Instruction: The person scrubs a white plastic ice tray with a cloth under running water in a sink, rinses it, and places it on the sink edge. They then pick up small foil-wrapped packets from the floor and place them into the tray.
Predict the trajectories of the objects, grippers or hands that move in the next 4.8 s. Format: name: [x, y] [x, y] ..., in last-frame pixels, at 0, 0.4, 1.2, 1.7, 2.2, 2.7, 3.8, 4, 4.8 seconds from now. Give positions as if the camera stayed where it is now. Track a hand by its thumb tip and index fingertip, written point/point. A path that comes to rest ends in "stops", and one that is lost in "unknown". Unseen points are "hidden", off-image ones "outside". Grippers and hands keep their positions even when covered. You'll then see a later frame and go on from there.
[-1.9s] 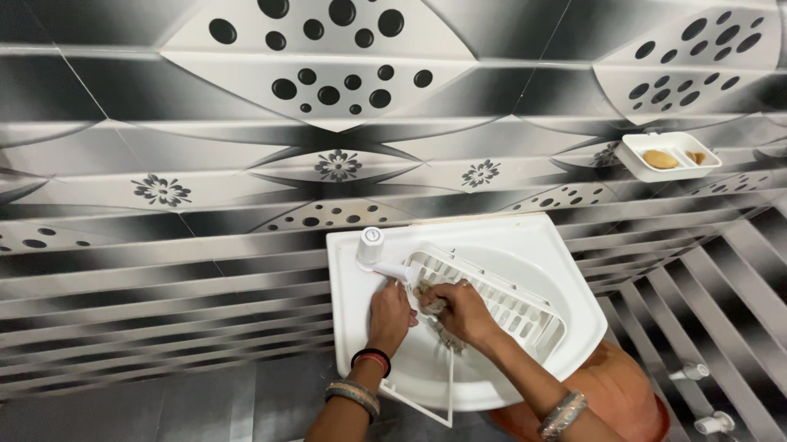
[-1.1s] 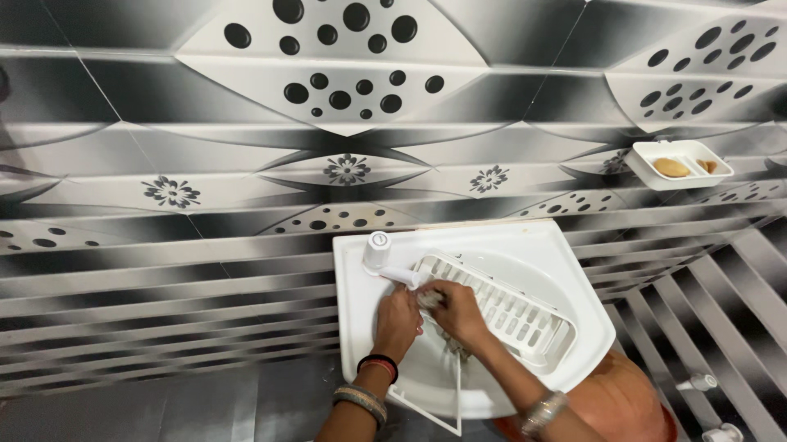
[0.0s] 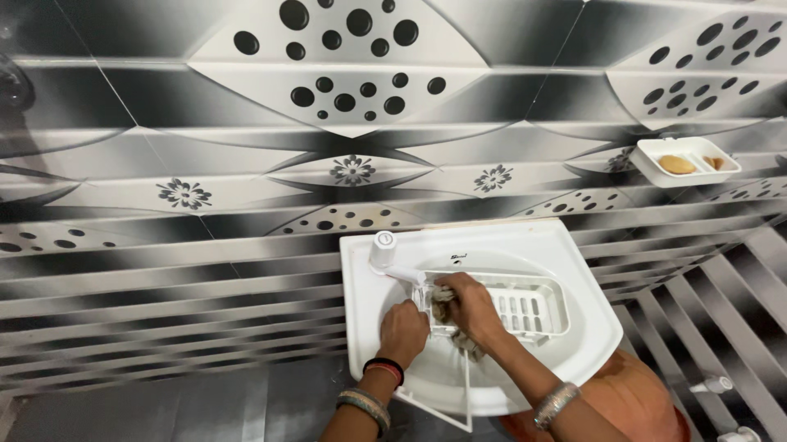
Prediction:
white slotted plastic tray: [494, 306] [495, 313] [497, 311] [490, 305] [498, 310] [491, 306] [510, 288] [513, 280] [518, 289]
grey-beige cloth: [453, 324] [460, 340] [452, 321] [459, 317] [452, 317] [444, 315] [494, 300] [478, 304] [508, 333]
left hand: [420, 314]/[413, 321] [417, 319]/[410, 312] [413, 315]/[411, 313] [412, 316]/[405, 311] [419, 317]/[414, 317] [414, 317]/[411, 314] [487, 261]/[458, 252] [492, 246]/[469, 225] [494, 256]/[466, 236]
right hand: [452, 302]/[440, 283] [432, 322]/[421, 315] [450, 306]/[450, 299] [468, 311]/[469, 298] [449, 307]/[448, 306] [439, 306]/[442, 304] [516, 277]/[512, 253] [500, 288]/[491, 261] [511, 260]/[522, 278]

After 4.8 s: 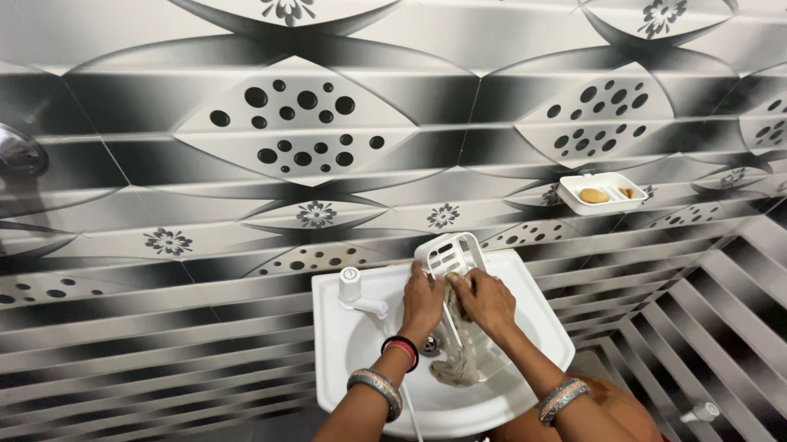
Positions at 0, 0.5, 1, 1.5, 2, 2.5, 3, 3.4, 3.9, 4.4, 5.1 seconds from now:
white slotted plastic tray: [465, 304] [448, 314] [447, 322] [464, 315] [451, 326] [421, 313] [419, 309] [419, 315] [420, 315] [419, 321] [411, 319]
grey-beige cloth: [459, 344] [457, 354] [456, 361] [452, 326] [431, 334] [401, 331] [396, 309] [387, 363] [390, 369] [386, 369] [378, 369]
left hand: [441, 276]/[419, 262] [422, 298]/[401, 278] [416, 316]/[395, 306] [443, 289]/[440, 287] [413, 334]/[408, 324] [386, 324]/[390, 314] [393, 323]/[385, 318] [393, 329]/[387, 319] [391, 335]/[387, 326] [389, 342]/[386, 335] [382, 343]/[379, 331]
right hand: [454, 279]/[468, 294] [428, 296]/[443, 309] [415, 305]/[427, 313] [451, 279]/[450, 297] [436, 307]/[433, 316] [398, 304]/[404, 294] [402, 304]/[400, 290] [388, 314]/[390, 306] [388, 312]/[388, 299] [389, 308]/[388, 297] [376, 319]/[393, 297]

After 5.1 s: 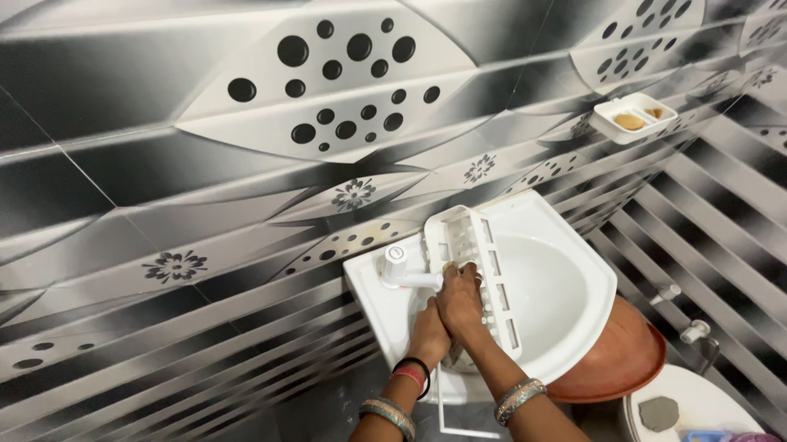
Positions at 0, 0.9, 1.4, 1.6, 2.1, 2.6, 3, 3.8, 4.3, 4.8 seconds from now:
white slotted plastic tray: [472, 286] [475, 285] [470, 286] [462, 286] [468, 283] [461, 279] [461, 279] [465, 282] [467, 278] [486, 277]
grey-beige cloth: [457, 346] [460, 346] [452, 290] [445, 294] [448, 292] [443, 316] [440, 319] [441, 321] [443, 324] [466, 305]
left hand: [448, 317]/[438, 305] [443, 315]/[439, 302] [444, 317]/[432, 302] [438, 306]/[434, 305] [445, 310]/[439, 303] [437, 301]/[439, 295] [432, 287]/[441, 303] [435, 292]/[442, 302] [443, 295]/[443, 301] [453, 304]/[450, 287]
right hand: [440, 295]/[451, 267] [455, 293]/[451, 285] [457, 293]/[456, 282] [446, 294]/[446, 280] [453, 287]/[454, 281] [449, 317]/[447, 305] [447, 320]/[447, 307] [446, 317]/[447, 306] [449, 317]/[450, 305] [474, 289]/[478, 283]

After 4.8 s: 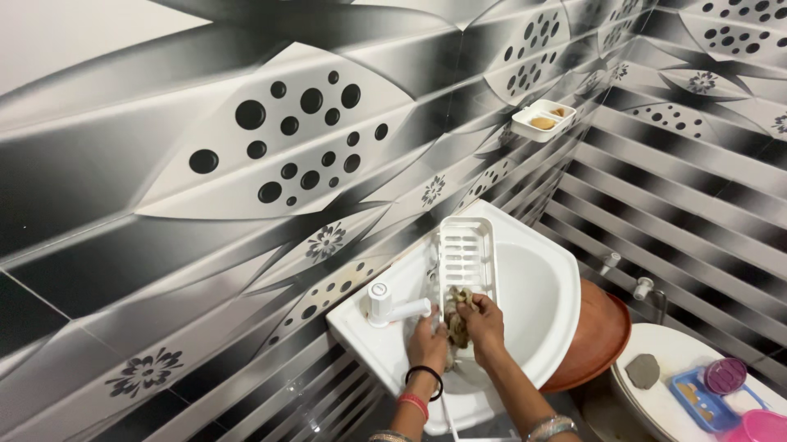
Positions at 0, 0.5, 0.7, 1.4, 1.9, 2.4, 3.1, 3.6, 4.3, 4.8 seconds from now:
white slotted plastic tray: [467, 290] [465, 289] [462, 290] [460, 282] [455, 277] [460, 277] [498, 285] [480, 274] [479, 272] [490, 281]
grey-beige cloth: [457, 322] [464, 318] [479, 333] [448, 345] [448, 345] [447, 348] [450, 321] [448, 325] [442, 334] [445, 324]
left hand: [445, 324]/[436, 309] [440, 320]/[436, 330] [443, 339]/[436, 329] [426, 338]/[427, 319] [426, 321]/[434, 332] [426, 321]/[432, 324] [432, 320]/[430, 310] [430, 325]/[430, 328] [424, 326]/[427, 320] [429, 318]/[422, 314]
right hand: [460, 303]/[461, 298] [475, 292]/[472, 301] [486, 302]/[478, 316] [436, 330]/[440, 333] [435, 330]/[441, 331] [436, 328]/[441, 328] [446, 299]/[447, 300] [449, 296]/[452, 288] [432, 318]/[434, 319] [436, 300]/[427, 299]

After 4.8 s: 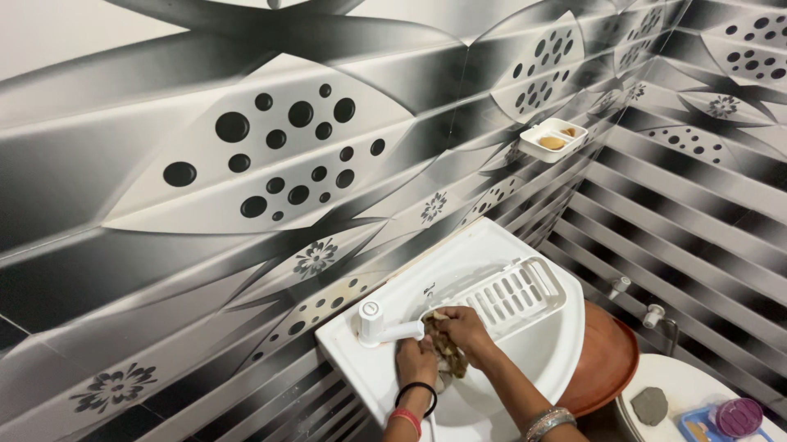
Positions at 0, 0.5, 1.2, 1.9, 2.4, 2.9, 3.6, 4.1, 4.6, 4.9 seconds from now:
white slotted plastic tray: [494, 303] [495, 310] [493, 315] [491, 307] [497, 321] [494, 316] [497, 317] [495, 318] [503, 325] [504, 318]
grey-beige cloth: [445, 346] [445, 349] [499, 383] [470, 367] [494, 373] [495, 371] [494, 373] [494, 369] [494, 376] [501, 370]
right hand: [437, 320]/[428, 318] [449, 347]/[451, 353] [483, 361]/[493, 367] [456, 352]/[470, 355] [435, 358]/[437, 355] [436, 368]/[435, 365] [433, 363]/[438, 367] [441, 364]/[438, 366] [439, 371]/[437, 366] [441, 373]/[439, 365]

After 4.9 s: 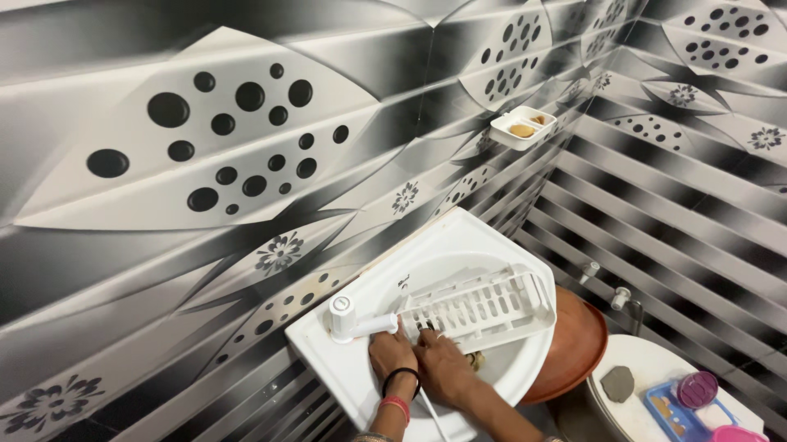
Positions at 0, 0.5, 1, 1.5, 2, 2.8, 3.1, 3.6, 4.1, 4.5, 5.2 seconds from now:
white slotted plastic tray: [477, 308] [465, 300] [467, 298] [463, 303] [461, 306] [461, 307] [462, 304] [443, 299] [433, 302] [442, 306] [433, 306]
grey-beige cloth: [473, 360] [465, 358] [442, 353] [457, 351] [457, 353] [445, 358] [448, 348] [439, 346] [423, 351] [443, 356] [436, 357]
left hand: [396, 318]/[394, 328] [398, 336]/[387, 336] [415, 347]/[401, 350] [399, 336]/[390, 328] [397, 343]/[394, 336] [394, 340]/[390, 332] [400, 331]/[393, 332] [413, 315]/[413, 317] [401, 313]/[389, 308] [422, 317]/[403, 304] [412, 318]/[398, 310]
right hand: [415, 366]/[413, 357] [413, 352]/[409, 335] [441, 324]/[443, 320] [413, 342]/[416, 325] [410, 347]/[403, 341] [459, 346]/[447, 331] [454, 351]/[449, 328] [423, 325]/[425, 319] [425, 350]/[420, 329] [440, 339]/[432, 325] [408, 309]/[401, 283]

